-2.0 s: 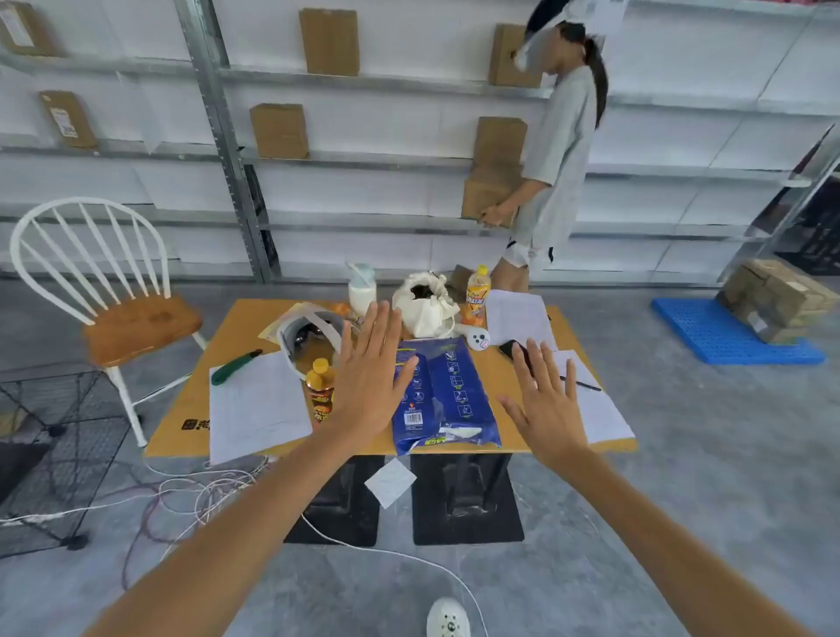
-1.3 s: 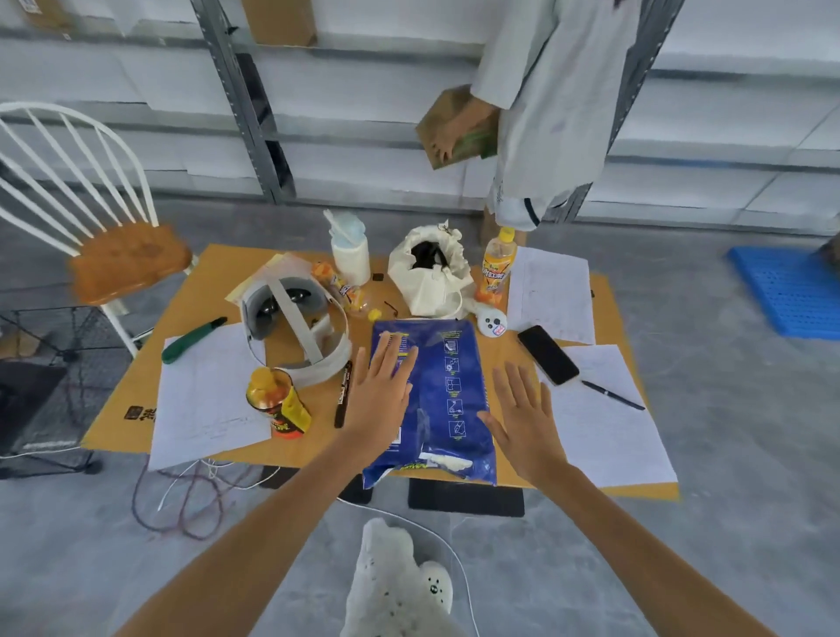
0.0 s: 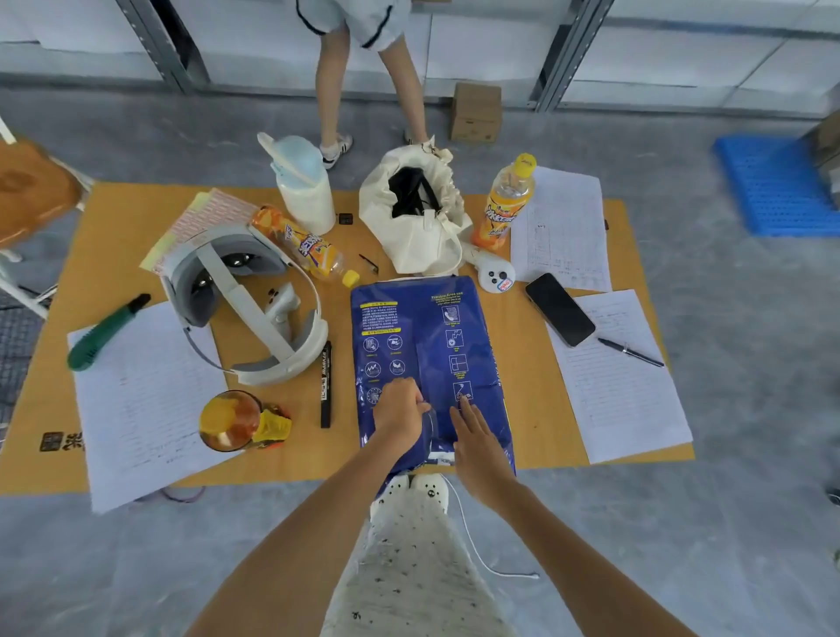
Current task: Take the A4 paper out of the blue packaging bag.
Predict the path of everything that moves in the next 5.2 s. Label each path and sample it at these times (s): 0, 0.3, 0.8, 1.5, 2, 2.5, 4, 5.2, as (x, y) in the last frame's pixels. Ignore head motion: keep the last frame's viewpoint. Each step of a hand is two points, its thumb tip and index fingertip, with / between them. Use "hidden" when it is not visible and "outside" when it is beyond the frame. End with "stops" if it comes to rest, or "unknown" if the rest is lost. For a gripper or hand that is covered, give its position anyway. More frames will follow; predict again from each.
blue paper packaging bag: (427, 368) (429, 368) (432, 376) (435, 393) (436, 395) (443, 395) (436, 383) outside
stack of white A4 paper: hidden hidden hidden hidden hidden (452, 424) (422, 414) (441, 386)
left hand: (429, 400)/(419, 401) (428, 400)/(423, 403) (417, 459)/(423, 463) (424, 543)/(429, 541) (396, 631)/(413, 614) (422, 479)/(402, 442) (342, 426)/(349, 436) (389, 411)/(380, 370)
right hand: (456, 440)/(454, 399) (466, 441)/(450, 394) (465, 446)/(439, 398) (457, 459)/(443, 408) (464, 454)/(455, 414) (507, 407)/(506, 419) (454, 445)/(434, 414) (490, 331)/(463, 328)

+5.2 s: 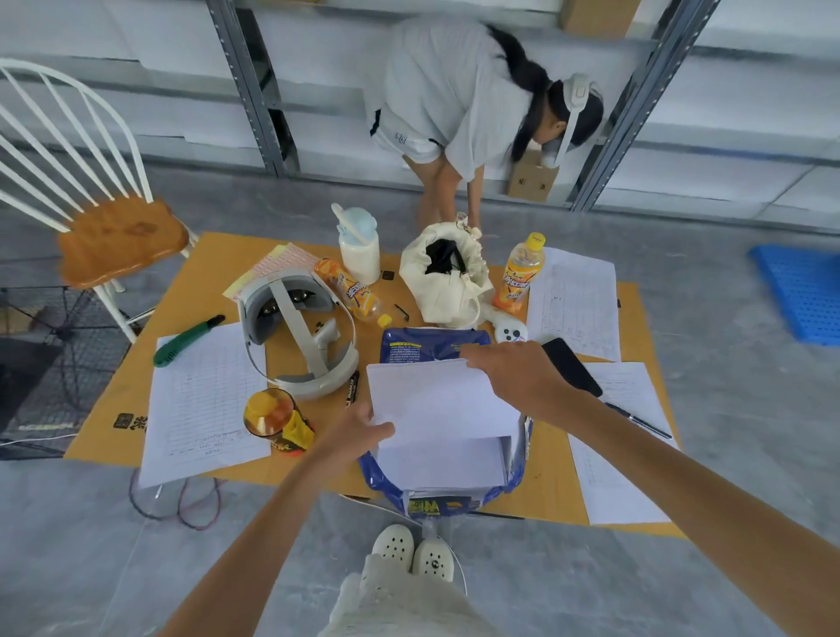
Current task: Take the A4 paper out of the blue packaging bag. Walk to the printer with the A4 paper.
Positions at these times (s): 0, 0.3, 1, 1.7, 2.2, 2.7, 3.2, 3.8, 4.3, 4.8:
stack of white A4 paper: (444, 405) (445, 368) (457, 251) (435, 218) (115, 340) hidden hidden hidden hidden hidden
left hand: (398, 425)/(395, 390) (419, 383)/(412, 351) (405, 241)/(402, 234) (384, 216)/(381, 205) (33, 388)/(24, 378) unknown
right hand: (487, 358)/(466, 354) (502, 285)/(485, 281) (520, 240)/(508, 228) (491, 218)/(484, 214) (237, 290)/(218, 301) outside unknown

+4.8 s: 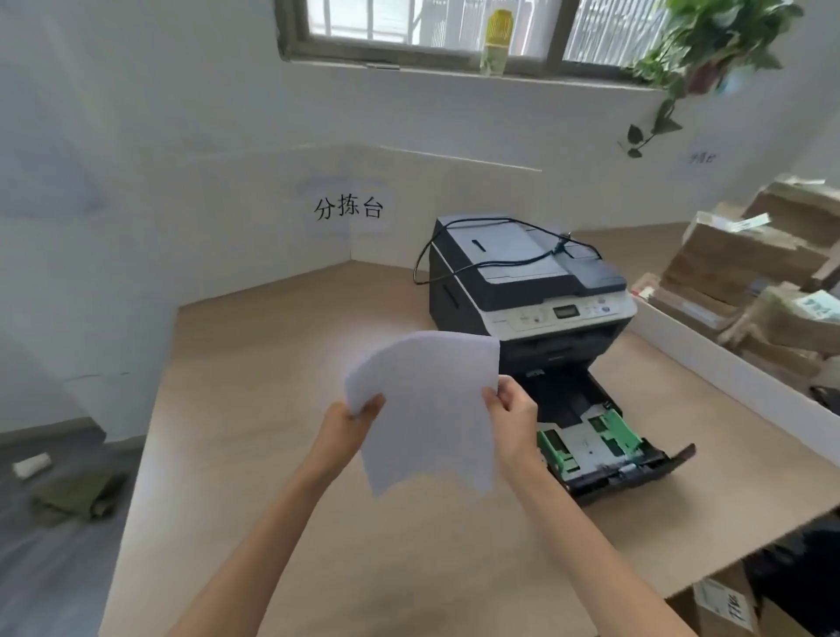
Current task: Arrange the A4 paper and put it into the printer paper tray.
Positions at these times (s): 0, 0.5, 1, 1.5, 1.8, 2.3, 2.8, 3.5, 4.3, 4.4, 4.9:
stack of white A4 paper: (428, 410) (421, 406) (433, 402) (393, 372) (380, 357) (402, 387) (411, 416) (414, 428) (536, 430) (565, 444) (661, 478)
left hand: (379, 400)/(389, 400) (389, 417)/(400, 415) (404, 421)/(401, 422) (365, 392)/(367, 388) (364, 385)/(360, 376) (327, 393)/(323, 384) (366, 457)/(362, 446) (362, 434)/(361, 430) (514, 428)/(505, 420) (539, 443)/(536, 430) (630, 470)/(615, 459)
right hand: (485, 389)/(475, 392) (450, 403)/(446, 394) (452, 410)/(449, 398) (465, 389)/(465, 387) (467, 358)/(440, 365) (460, 370)/(451, 371) (452, 410)/(451, 402) (461, 403)/(454, 400) (578, 468)/(569, 458) (612, 477)/(600, 467) (716, 454)/(692, 467)

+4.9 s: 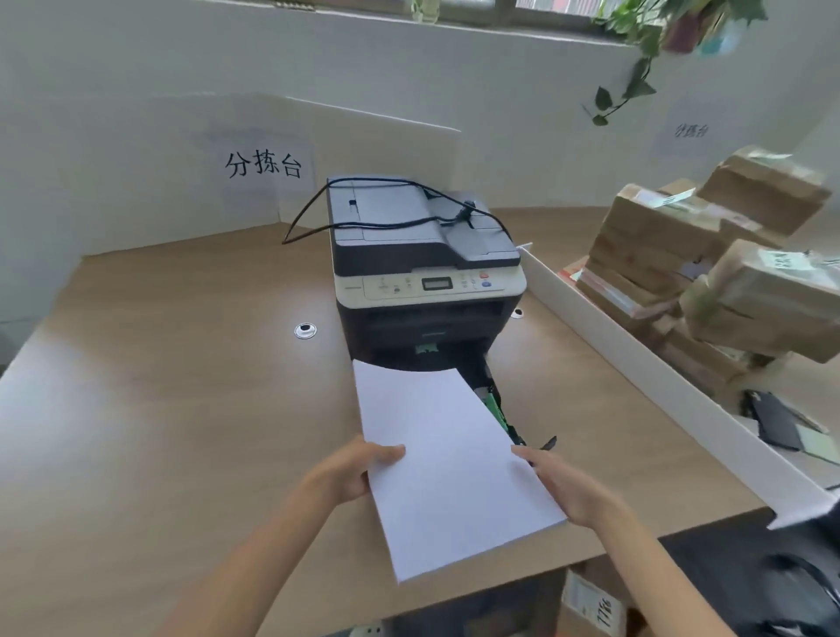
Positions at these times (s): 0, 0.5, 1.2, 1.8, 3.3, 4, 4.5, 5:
stack of white A4 paper: (446, 466) (457, 424) (457, 402) (454, 409) (447, 401) stops
left hand: (407, 454)/(411, 441) (420, 402)/(410, 397) (417, 406)/(413, 397) (411, 421)/(412, 415) (406, 410)/(404, 402) (413, 428)/(406, 387) (410, 441)/(413, 415) (410, 466)/(414, 439)
right hand: (509, 446)/(491, 458) (497, 421)/(489, 422) (492, 394)/(483, 394) (492, 405)/(486, 407) (483, 398)/(483, 394) (479, 401)/(486, 386) (496, 417)/(490, 392) (499, 403)/(494, 395)

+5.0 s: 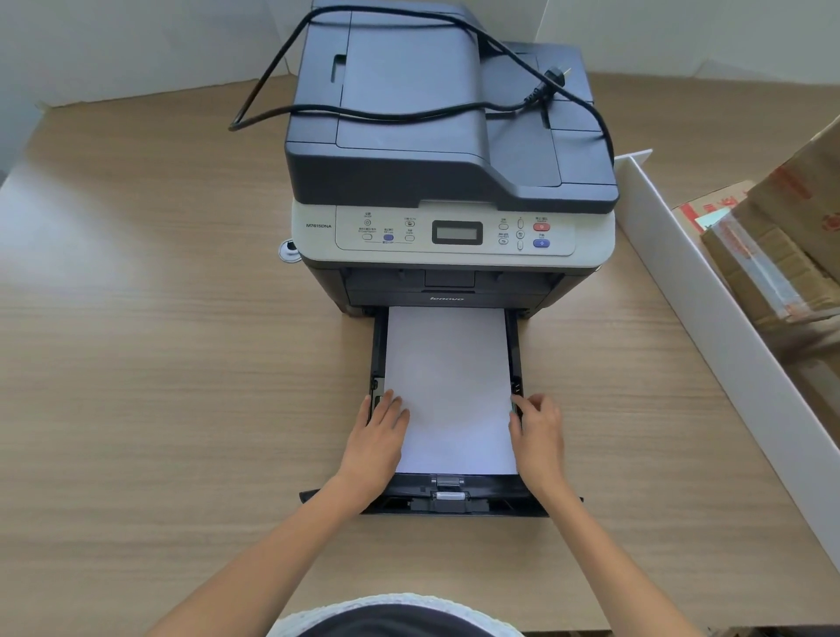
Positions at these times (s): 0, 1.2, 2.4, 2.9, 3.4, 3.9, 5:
left hand: (379, 471)/(394, 435) (382, 426)/(397, 391) (378, 413)/(371, 414) (373, 415)/(366, 408) (386, 417)/(363, 386) (383, 422)/(378, 376) (374, 415)/(364, 407)
right hand: (517, 414)/(516, 397) (520, 462)/(518, 426) (509, 418)/(523, 429) (515, 417)/(522, 432) (515, 422)/(522, 439) (520, 425)/(531, 428) (516, 437)/(525, 435)

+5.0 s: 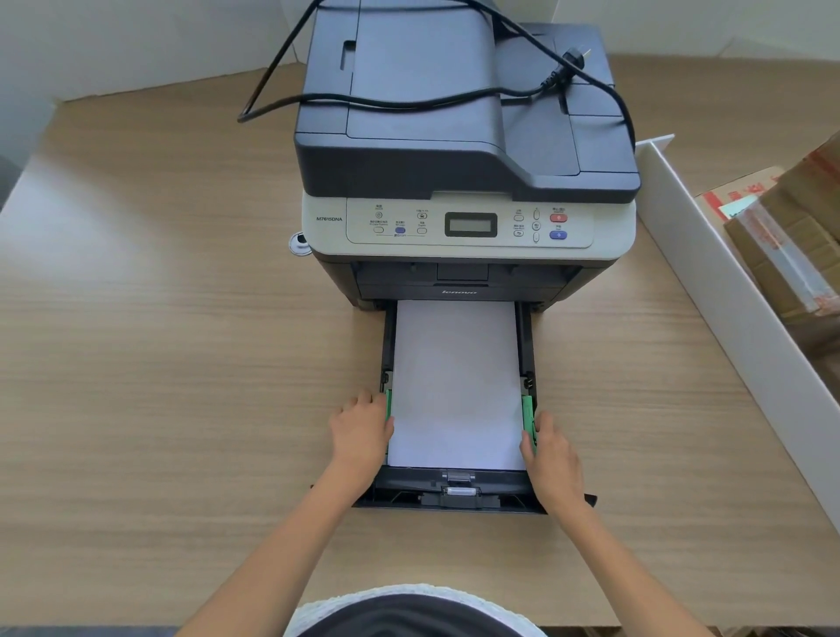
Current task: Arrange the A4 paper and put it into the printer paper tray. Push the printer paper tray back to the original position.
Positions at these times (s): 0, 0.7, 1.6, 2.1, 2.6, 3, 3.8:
stack of white A4 paper: (457, 384) (457, 384) (457, 384) (457, 384) (455, 362) (456, 327) hidden
black printer paper tray: (458, 411) (458, 411) (458, 411) (456, 412) (456, 387) (457, 345) (458, 319)
left hand: (386, 410)/(376, 402) (387, 409)/(380, 412) (356, 430)/(364, 425) (335, 477)/(342, 498) (335, 434)/(343, 450) (358, 388)/(348, 370) (374, 334)/(354, 286)
right hand: (529, 432)/(538, 430) (529, 432)/(535, 435) (544, 442)/(544, 448) (572, 495)/(570, 504) (571, 452)/(563, 455) (551, 377)/(567, 372) (543, 327)/(561, 284)

